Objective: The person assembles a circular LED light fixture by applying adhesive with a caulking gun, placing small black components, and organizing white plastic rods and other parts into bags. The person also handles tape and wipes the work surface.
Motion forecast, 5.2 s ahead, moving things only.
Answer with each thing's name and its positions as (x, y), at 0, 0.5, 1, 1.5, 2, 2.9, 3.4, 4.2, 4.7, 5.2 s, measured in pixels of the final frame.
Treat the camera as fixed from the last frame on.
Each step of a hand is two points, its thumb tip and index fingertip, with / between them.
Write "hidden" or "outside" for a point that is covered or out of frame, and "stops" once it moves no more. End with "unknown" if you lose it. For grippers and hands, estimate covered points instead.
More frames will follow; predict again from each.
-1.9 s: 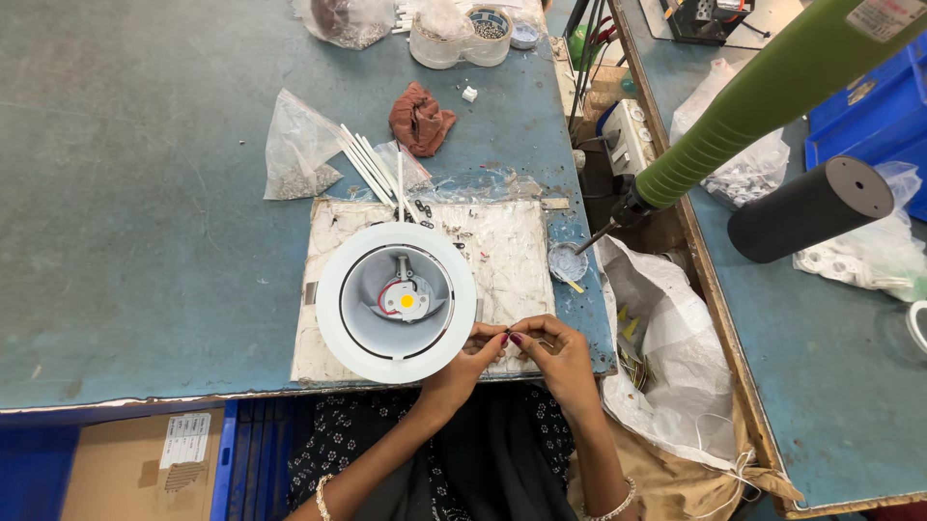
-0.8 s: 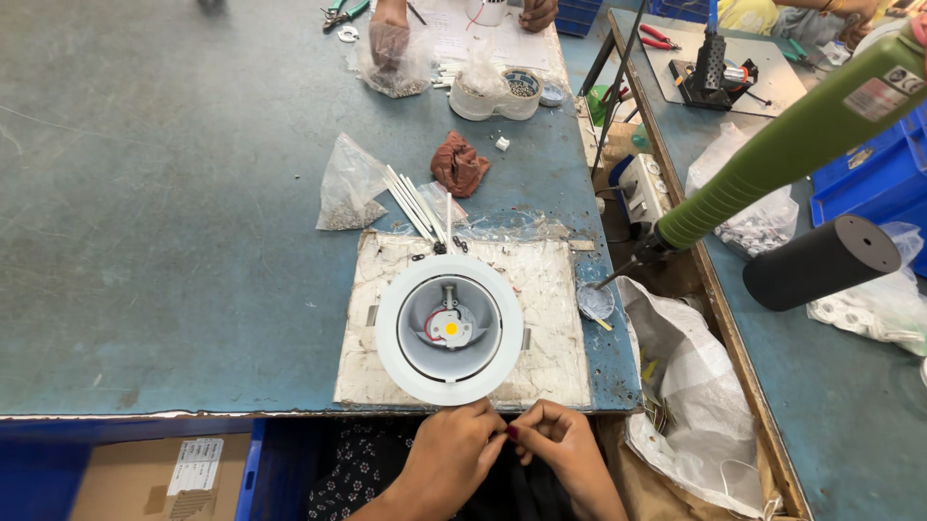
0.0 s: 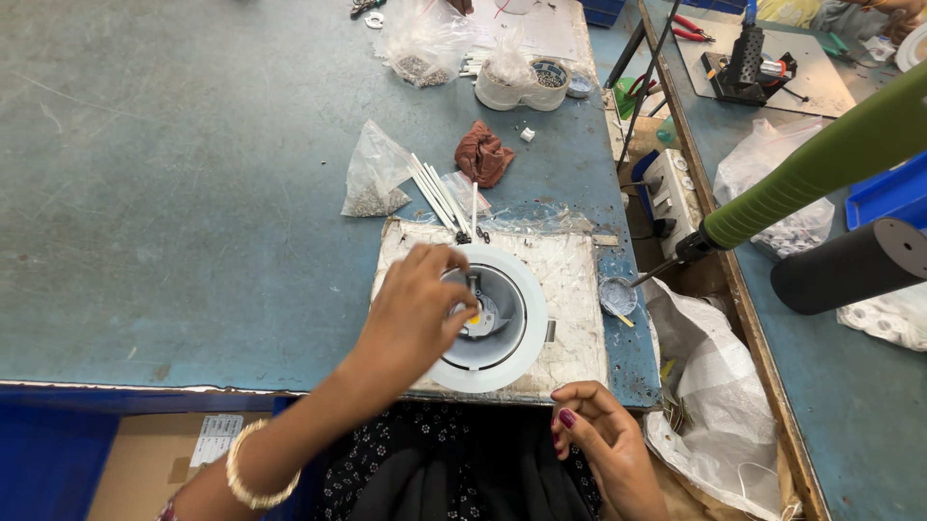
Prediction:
green electric screwdriver: (818, 162) (818, 162) (818, 162) (818, 162) (818, 162) (790, 212) (647, 146) (606, 138) (587, 136) (575, 139)
small black clip with screw: (495, 383) (473, 290) (474, 290) (474, 289) (473, 289) hidden hidden hidden hidden hidden
left hand: (473, 315)/(469, 306) (470, 299)/(470, 292) (465, 295)/(472, 288) (459, 290)/(465, 288) (466, 293)/(469, 288) (470, 294)/(472, 287) stops
right hand: (566, 417)/(557, 399) (548, 418)/(538, 398) (543, 414)/(534, 397) (538, 416)/(531, 398) (686, 325)/(709, 297) outside/(725, 219) (695, 205)/(581, 158) (634, 197)/(539, 180) (627, 182)/(531, 177) (601, 191)/(511, 184)

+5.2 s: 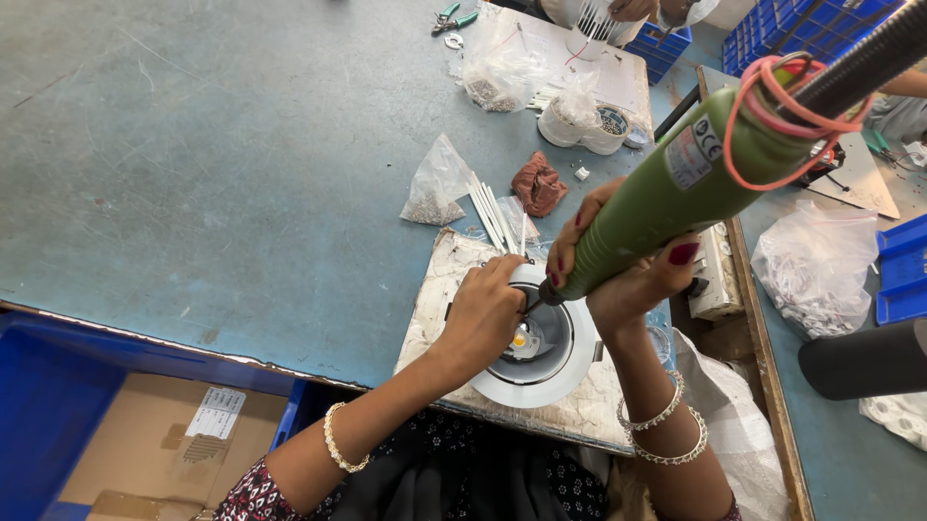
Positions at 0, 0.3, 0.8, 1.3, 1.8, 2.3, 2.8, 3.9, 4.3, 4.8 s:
green electric screwdriver: (669, 191) (668, 182) (687, 186) (697, 185) (667, 168) (618, 146) (641, 162) (714, 164) (726, 194) (703, 179)
left hand: (515, 313)/(515, 313) (517, 314)/(516, 311) (506, 309)/(510, 307) (509, 310)/(513, 310) (495, 300)/(505, 301) (500, 299)/(509, 300) (509, 309)/(516, 309) stops
right hand: (700, 245)/(591, 220) (701, 236)/(596, 213) (736, 230)/(627, 202) (735, 247)/(621, 215) (705, 216)/(606, 195) (645, 200)/(553, 207) (676, 214)/(571, 203) (739, 234)/(638, 193) (630, 202)/(635, 211) (606, 204)/(616, 217)

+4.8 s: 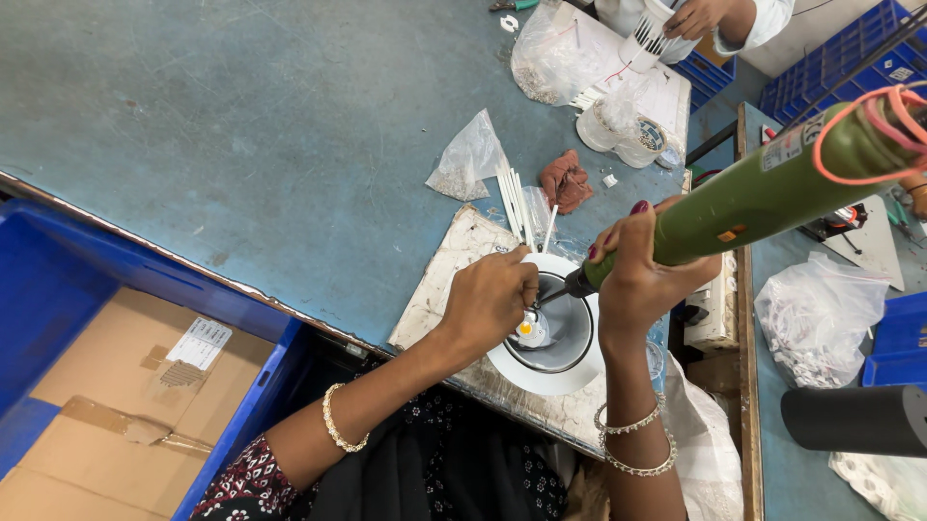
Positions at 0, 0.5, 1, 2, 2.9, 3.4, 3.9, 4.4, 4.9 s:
round white LED light fixture: (547, 324) (547, 324) (510, 313) (606, 406) outside outside outside hidden hidden
green electric screwdriver: (739, 203) (759, 188) (875, 322) (852, 327) stops
roll of tape: hidden hidden hidden (471, 301) (475, 306) (475, 307) (476, 295) (347, 188) (348, 190)
left hand: (516, 294)/(521, 297) (513, 286)/(525, 273) (447, 307)/(449, 297) (449, 339)/(460, 305) (461, 342)/(454, 323) (462, 344)/(456, 325) (472, 331)/(458, 315) (365, 207)/(338, 170) (482, 148)/(457, 131)
right hand: (640, 206)/(647, 220) (661, 190)/(666, 206) (778, 310)/(788, 295) (582, 414)/(582, 386) outside outside (691, 508)/(710, 499) (530, 354)/(526, 347) (530, 355)/(530, 349)

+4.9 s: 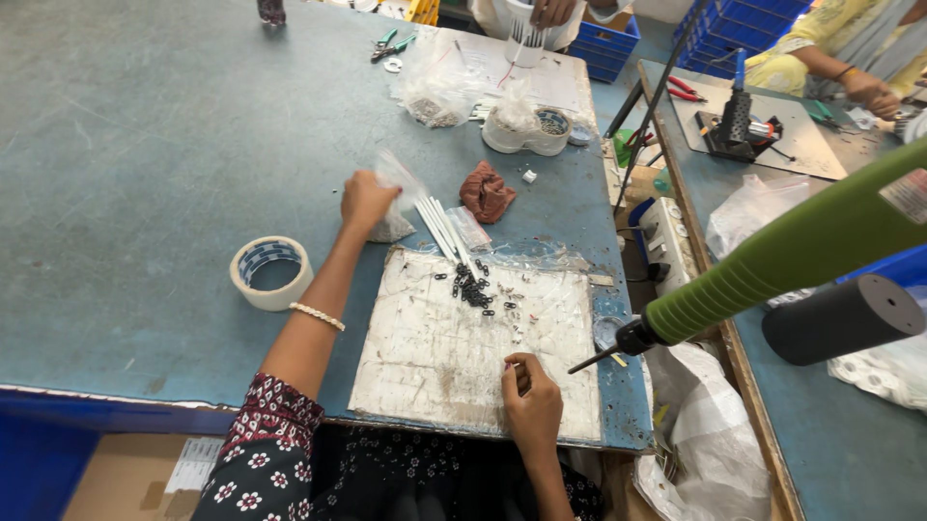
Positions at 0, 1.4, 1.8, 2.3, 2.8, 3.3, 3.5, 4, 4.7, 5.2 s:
clear plastic bag of screws: (391, 200) (382, 178) stops
handful of small metal screws: hidden hidden hidden (483, 273) (501, 296) (494, 293) (490, 291) (490, 290) (493, 285) (485, 280)
left hand: (405, 186)/(377, 179) (421, 215)/(423, 210) (489, 255)/(505, 262) (470, 245)/(511, 253) (499, 270)/(516, 278) (496, 274)/(514, 277) (494, 273)/(509, 273) (492, 267)/(511, 269) (491, 261)/(519, 270) (485, 257)/(510, 264)
right hand: (508, 367)/(507, 362) (518, 314)/(510, 300) (501, 263)/(497, 254) (527, 323)/(530, 318) (536, 298)/(535, 290) (529, 291)/(529, 280) (519, 294)/(518, 282) (518, 295)/(515, 284) (561, 329)/(560, 313) (556, 340)/(556, 324)

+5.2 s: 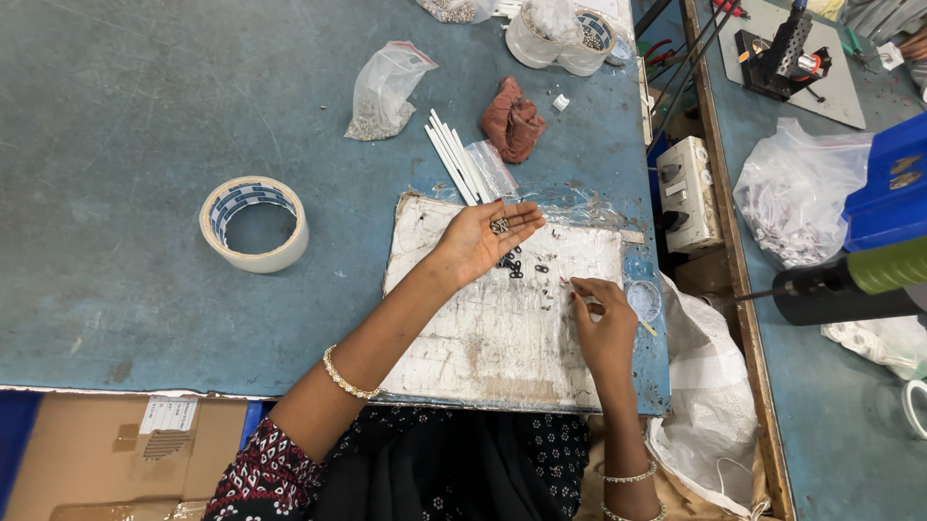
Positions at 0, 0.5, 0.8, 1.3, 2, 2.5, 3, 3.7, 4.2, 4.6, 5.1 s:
handful of small metal screws: (498, 226) (488, 219) (488, 218) (483, 212) (464, 198) (449, 189) (444, 185) (507, 105) outside hidden hidden
left hand: (500, 199)/(528, 209) (493, 197)/(515, 199) (493, 196)/(513, 197) (487, 190)/(509, 190) (465, 177)/(484, 175) (442, 165)/(458, 161) (436, 159)/(450, 158) (436, 154)/(442, 143) (446, 172)/(459, 173) (449, 175)/(462, 174) (450, 166)/(464, 167)
right hand: (573, 296)/(574, 279) (560, 289)/(568, 285) (557, 301)/(570, 301) (555, 303)/(558, 296) (537, 261)/(539, 255) (501, 225)/(510, 227) (493, 174)/(490, 173) (516, 64)/(500, 63) outside outside outside

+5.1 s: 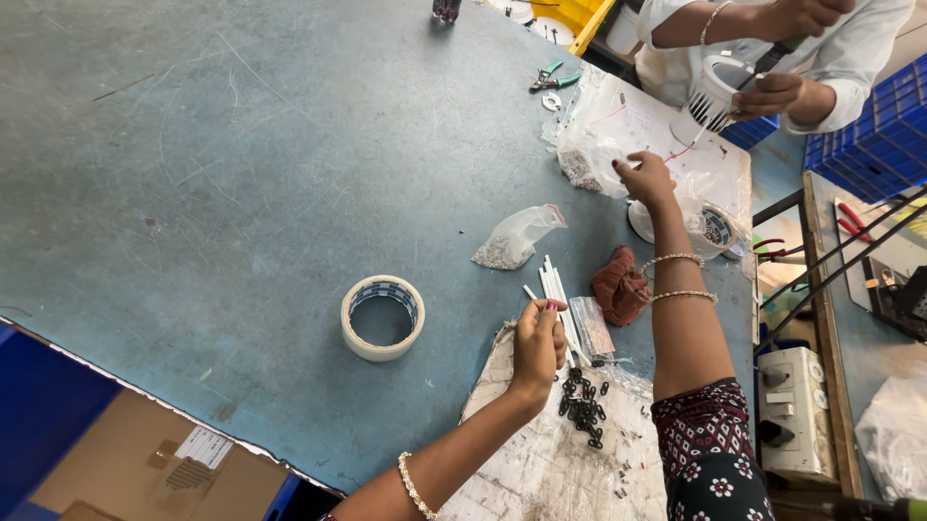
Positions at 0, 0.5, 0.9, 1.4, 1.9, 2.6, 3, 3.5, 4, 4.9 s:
small flat zip bag: (591, 329) (591, 329) (591, 322) (594, 320) (594, 311) (607, 315) (590, 330) stops
left hand: (551, 307)/(563, 311) (541, 297)/(553, 300) (568, 327)/(568, 315) (538, 316)/(548, 300) (547, 324)/(555, 309) (547, 324)/(554, 307) (547, 325)/(556, 302) (564, 343)/(567, 319) (558, 340)/(559, 319) (551, 329)/(559, 316)
right hand: (605, 156)/(621, 149) (627, 187)/(629, 193) (585, 318)/(608, 315) (604, 317)/(607, 301) (581, 315)/(570, 308) (597, 306)/(603, 306) (599, 388)/(595, 382) (593, 368)/(592, 358) (593, 384)/(587, 368) (588, 357)/(594, 349)

